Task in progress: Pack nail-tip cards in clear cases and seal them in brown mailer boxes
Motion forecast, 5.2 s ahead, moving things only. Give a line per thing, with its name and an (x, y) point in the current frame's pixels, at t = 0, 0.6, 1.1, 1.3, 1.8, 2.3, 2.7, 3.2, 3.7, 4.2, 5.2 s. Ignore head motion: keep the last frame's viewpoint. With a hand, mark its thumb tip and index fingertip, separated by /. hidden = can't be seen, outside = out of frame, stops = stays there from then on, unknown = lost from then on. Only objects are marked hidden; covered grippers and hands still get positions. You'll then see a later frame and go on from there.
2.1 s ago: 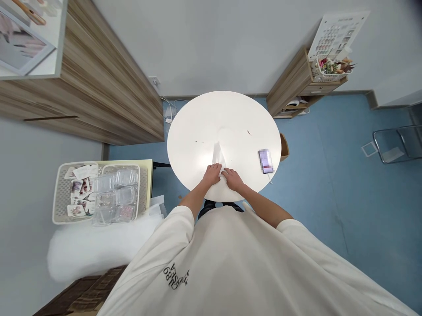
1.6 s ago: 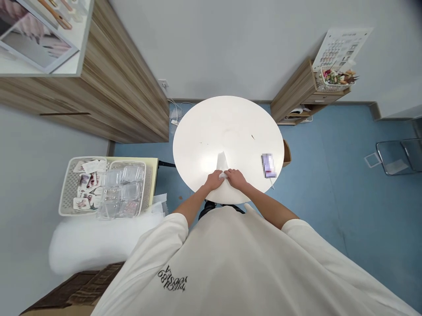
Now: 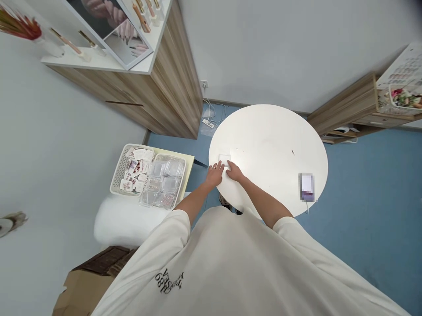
brown cardboard mailer box: (80, 294) (80, 294) (80, 294) (80, 294) (80, 294) (80, 294) (97, 290) (104, 283) (100, 286) (95, 291) (75, 309)
left hand: (221, 177)/(225, 165) (224, 173)/(226, 162) (239, 203)/(239, 190) (239, 220)/(239, 207) (209, 256)/(208, 242) outside outside outside/(119, 314) outside outside outside
right hand: (229, 171)/(228, 161) (241, 180)/(240, 172) (262, 204)/(257, 197) (260, 216)/(255, 208) (229, 234)/(223, 228) (142, 302)/(134, 303) (126, 312)/(120, 304) (124, 304)/(129, 291) (126, 302)/(125, 293) (120, 310)/(118, 304) outside

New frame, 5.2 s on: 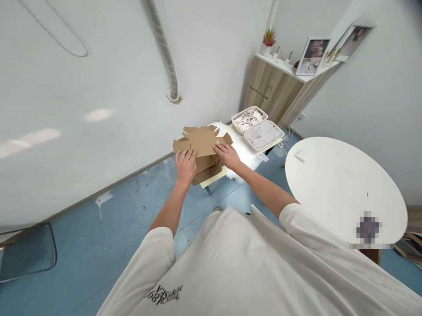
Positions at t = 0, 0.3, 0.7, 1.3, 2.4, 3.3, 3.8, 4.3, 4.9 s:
brown cardboard mailer box: (202, 141) (228, 138) (279, 149) (333, 185) (332, 181) stops
left hand: (195, 159)/(199, 149) (218, 156)/(223, 146) (269, 162)/(274, 155) (317, 187)/(322, 186) (312, 183)/(317, 183) (323, 188)/(325, 185) (323, 189)/(324, 185) (324, 189)/(333, 184) (323, 188)/(332, 184)
right hand: (220, 154)/(213, 147) (243, 154)/(237, 145) (293, 168)/(287, 158) (343, 205)/(337, 196) (332, 200)/(326, 196) (335, 195)/(330, 197) (349, 189)/(345, 186) (354, 189)/(346, 188) (329, 192)/(337, 186)

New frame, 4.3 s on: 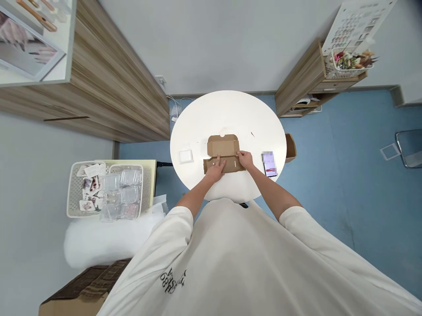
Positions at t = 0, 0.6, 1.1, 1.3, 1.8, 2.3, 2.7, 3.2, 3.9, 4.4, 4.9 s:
left hand: (223, 174)/(226, 160) (223, 174)/(225, 160) (215, 175)/(220, 163) (206, 176)/(204, 163) (212, 171)/(210, 162) (216, 174)/(215, 160) (216, 175)/(218, 167) (215, 175)/(216, 171) (215, 173)/(220, 159) (215, 175)/(220, 160) (214, 176)/(219, 161)
right hand: (239, 153)/(236, 154) (228, 173)/(229, 158) (228, 174)/(229, 157) (229, 174)/(230, 157) (228, 174)/(230, 157) (228, 174)/(230, 156) (229, 173)/(230, 156) (229, 173)/(230, 157) (229, 173)/(230, 157) (246, 174)/(246, 161) (240, 169)/(238, 161)

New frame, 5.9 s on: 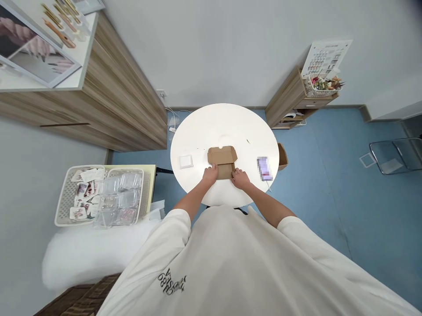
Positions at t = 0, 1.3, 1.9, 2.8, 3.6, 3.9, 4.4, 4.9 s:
white bubble-wrapped case: (186, 161) (186, 161) (186, 160) (216, 165) (232, 168) (230, 169) (232, 173) (232, 173)
left hand: (213, 179)/(218, 166) (215, 181)/(219, 167) (185, 162)/(178, 161) (211, 170)/(211, 167) (224, 178)/(228, 176) (223, 180)/(227, 177) (209, 162)/(203, 156) (218, 165)/(212, 154)
right hand: (232, 179)/(233, 175) (233, 178)/(229, 165) (232, 178)/(228, 165) (232, 178)/(229, 165) (232, 178)/(230, 166) (233, 178)/(230, 165) (238, 159)/(241, 153) (234, 159)/(237, 155)

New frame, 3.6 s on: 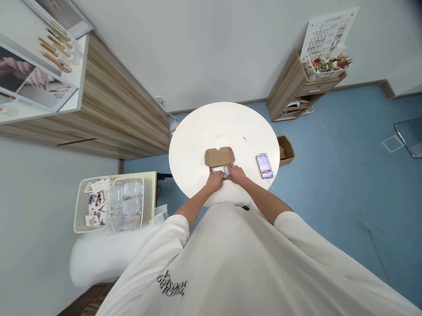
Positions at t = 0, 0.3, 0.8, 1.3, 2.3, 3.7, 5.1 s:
white bubble-wrapped case: (221, 171) (218, 172) (214, 178) (214, 178) (214, 178) (214, 178) hidden
left hand: (221, 179)/(225, 176) (220, 181)/(225, 177) (204, 164)/(199, 158) (213, 166)/(207, 156) (218, 177)/(219, 163) (207, 157)/(210, 158) (209, 173)/(205, 162)
right hand: (230, 178)/(227, 166) (230, 178)/(226, 166) (233, 159)/(236, 152) (228, 160)/(232, 154) (231, 161)/(235, 157) (237, 153)/(230, 157) (231, 172)/(231, 160)

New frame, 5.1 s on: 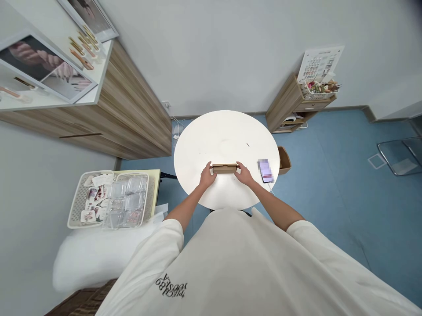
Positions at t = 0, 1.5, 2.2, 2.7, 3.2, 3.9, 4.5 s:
brown cardboard mailer box: (224, 169) (225, 168) (225, 167) (221, 177) (221, 178) (258, 167) (312, 169)
left hand: (215, 173)/(211, 162) (217, 179)/(216, 165) (216, 174)/(211, 161) (211, 190)/(209, 178) (214, 185)/(210, 175) (249, 179)/(247, 165) (307, 177)/(301, 162)
right hand: (236, 173)/(236, 162) (232, 176)/(235, 163) (235, 165)/(238, 161) (229, 183)/(231, 178) (228, 183)/(229, 180) (267, 173)/(269, 167) (320, 176)/(321, 172)

